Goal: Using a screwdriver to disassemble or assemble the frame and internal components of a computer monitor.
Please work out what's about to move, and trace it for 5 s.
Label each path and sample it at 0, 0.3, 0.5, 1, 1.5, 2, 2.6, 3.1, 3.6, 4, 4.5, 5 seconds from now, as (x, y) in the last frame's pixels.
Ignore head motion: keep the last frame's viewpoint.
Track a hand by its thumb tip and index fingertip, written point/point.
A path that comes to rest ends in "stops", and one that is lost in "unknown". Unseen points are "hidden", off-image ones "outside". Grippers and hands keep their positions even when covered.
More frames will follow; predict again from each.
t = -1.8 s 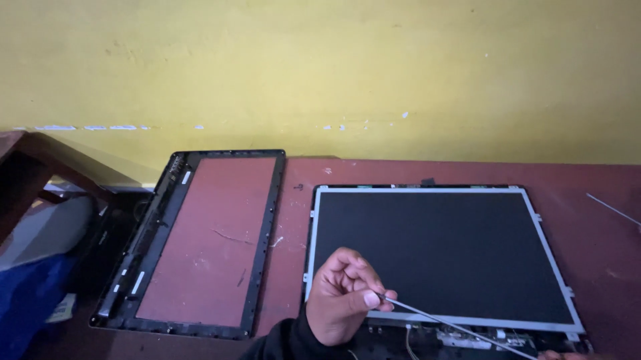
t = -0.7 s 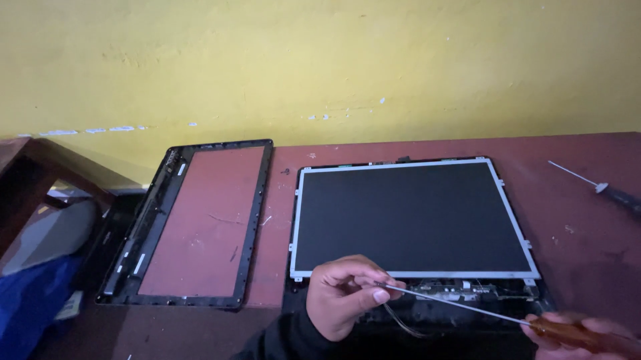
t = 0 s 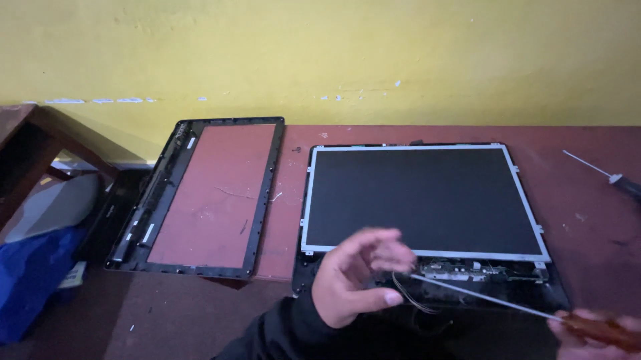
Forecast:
orange-handled long screwdriver: (546, 315) (635, 269) outside (594, 119) (576, 102) (571, 102) (578, 102) (582, 102) (586, 102) (586, 102) (584, 103) (581, 103)
small screw: (412, 275) (512, 223) (539, 180) (518, 142) (517, 134) (515, 133) (513, 132) (507, 132) (512, 131) stops
left hand: (401, 297)/(396, 232) (356, 281)/(421, 270) (356, 202)/(430, 240) (465, 111)/(479, 122) (499, 169)/(488, 155) (499, 166)/(488, 152) (506, 162)/(495, 144) (495, 159)/(493, 153) (500, 159)/(487, 160) stops
right hand: (572, 317)/(555, 329) outside/(632, 326) outside (622, 96)/(633, 100) (592, 81)/(597, 84) (591, 82)/(596, 82) (600, 81)/(605, 82) (618, 76)/(615, 79) (622, 77)/(618, 81) (619, 77)/(618, 81) (613, 79)/(614, 82) (608, 80)/(609, 85)

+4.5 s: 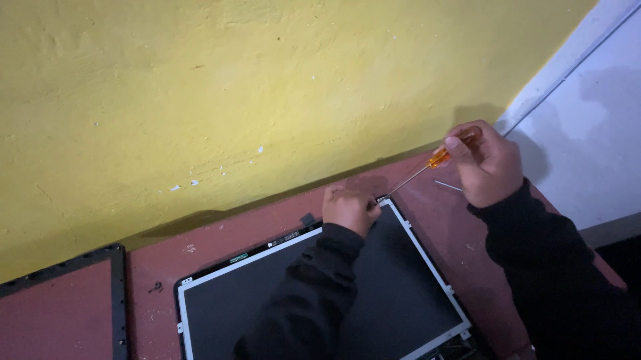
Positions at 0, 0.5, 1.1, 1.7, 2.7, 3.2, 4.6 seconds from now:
orange-handled long screwdriver: (434, 162) (432, 164) (432, 166) (432, 155) (425, 156) (408, 153) (398, 156)
left hand: (378, 203)/(369, 207) (378, 204)/(370, 206) (368, 202)/(366, 215) (384, 211)/(376, 188) (386, 209)/(369, 197) (392, 190)/(389, 181) (396, 196)/(388, 194)
right hand: (450, 137)/(451, 138) (447, 141)/(448, 142) (445, 147)/(446, 146) (440, 137)/(444, 135) (433, 136)/(438, 135) (412, 135)/(421, 132) (385, 176)/(393, 171)

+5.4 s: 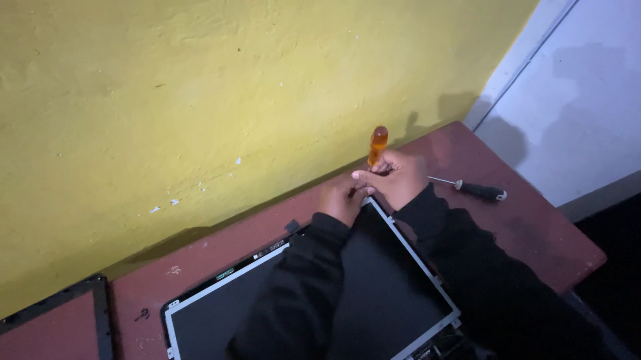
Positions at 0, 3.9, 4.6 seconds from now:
orange-handled long screwdriver: (374, 157) (567, 342) (475, 336)
left hand: (375, 190)/(365, 189) outside outside
right hand: (360, 174)/(374, 170) (629, 332)/(583, 306) (499, 321)/(487, 298)

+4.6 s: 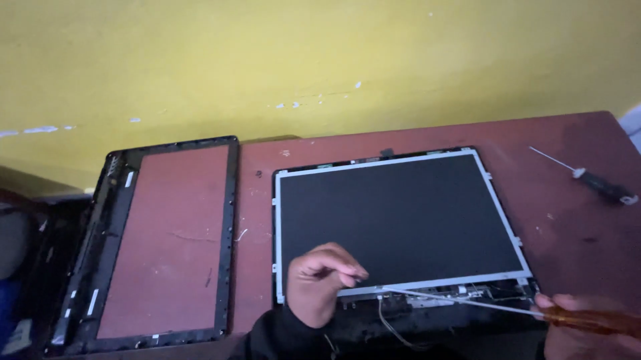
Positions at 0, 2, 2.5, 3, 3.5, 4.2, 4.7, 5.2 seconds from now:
orange-handled long screwdriver: (531, 313) (502, 298) (466, 215) (313, 117) (292, 114) stops
small screw: (359, 279) (367, 289) (353, 245) (273, 166) (259, 155) stops
left hand: (357, 276)/(354, 271) (348, 297)/(344, 269) (267, 190)/(247, 154) (291, 176)/(289, 164) (285, 175)/(288, 164) stops
right hand: (566, 310)/(562, 285) (538, 286)/(523, 285) (512, 211)/(485, 199) (307, 98)/(316, 84) (289, 91)/(298, 87) stops

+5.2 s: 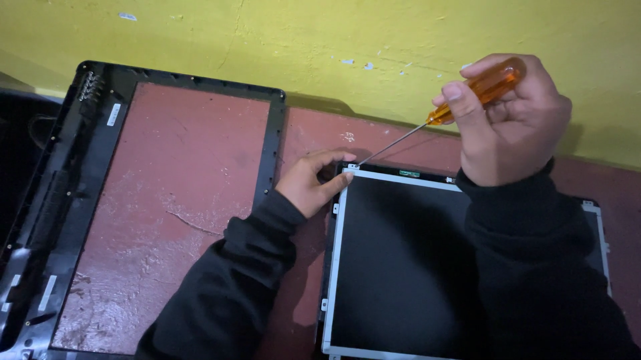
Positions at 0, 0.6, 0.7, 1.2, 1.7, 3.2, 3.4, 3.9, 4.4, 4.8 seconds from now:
orange-handled long screwdriver: (437, 118) (422, 123) (420, 124) (431, 103) (386, 105) (370, 118) (357, 109) (378, 120) (386, 129) (428, 99)
left hand: (351, 175)/(354, 159) (349, 172)/(353, 158) (349, 173)/(354, 158) (355, 163)/(356, 152) (369, 160)/(367, 152) (360, 163)/(357, 152) (363, 159)/(364, 151) (357, 157)/(365, 158) (350, 163)/(366, 157) (338, 147)/(349, 136)
right hand: (449, 74)/(464, 76) (422, 91)/(448, 79) (419, 95)/(445, 84) (403, 104)/(429, 90) (360, 131)/(367, 120) (350, 144)/(364, 136) (347, 138)/(354, 129) (362, 139)/(385, 98) (367, 136)/(390, 103) (410, 100)/(450, 60)

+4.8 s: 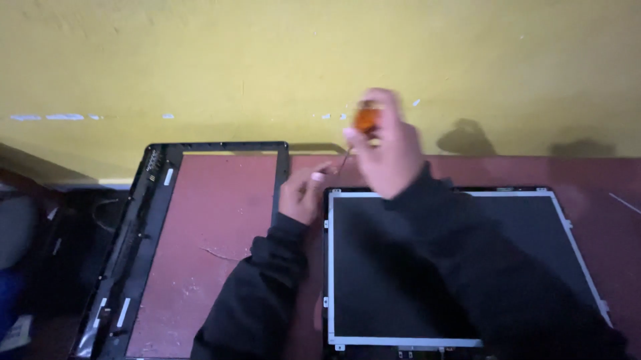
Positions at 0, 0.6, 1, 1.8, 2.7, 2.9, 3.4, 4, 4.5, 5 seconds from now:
orange-handled long screwdriver: (361, 128) (565, 276) (604, 305) (528, 286) (504, 281) (500, 278) (512, 270) (514, 267) (511, 268) (508, 267)
small screw: hidden hidden hidden (378, 240) (383, 251) (386, 250) (389, 246) (391, 248) stops
left hand: (321, 176)/(329, 167) (295, 190)/(293, 189) (294, 189)/(291, 191) (380, 234)/(376, 239) (380, 245)/(378, 250) (381, 244)/(381, 250) (386, 250)/(386, 242) (392, 251)/(392, 247) (394, 252)/(392, 247) (397, 266)/(393, 242)
right hand: (350, 131)/(366, 103) (610, 275)/(630, 251) outside/(639, 278) (571, 304)/(624, 308) (532, 294)/(588, 295) (530, 289)/(582, 291) (549, 280)/(607, 274) (552, 275)/(609, 268) (550, 274)/(606, 268) (549, 272)/(602, 264)

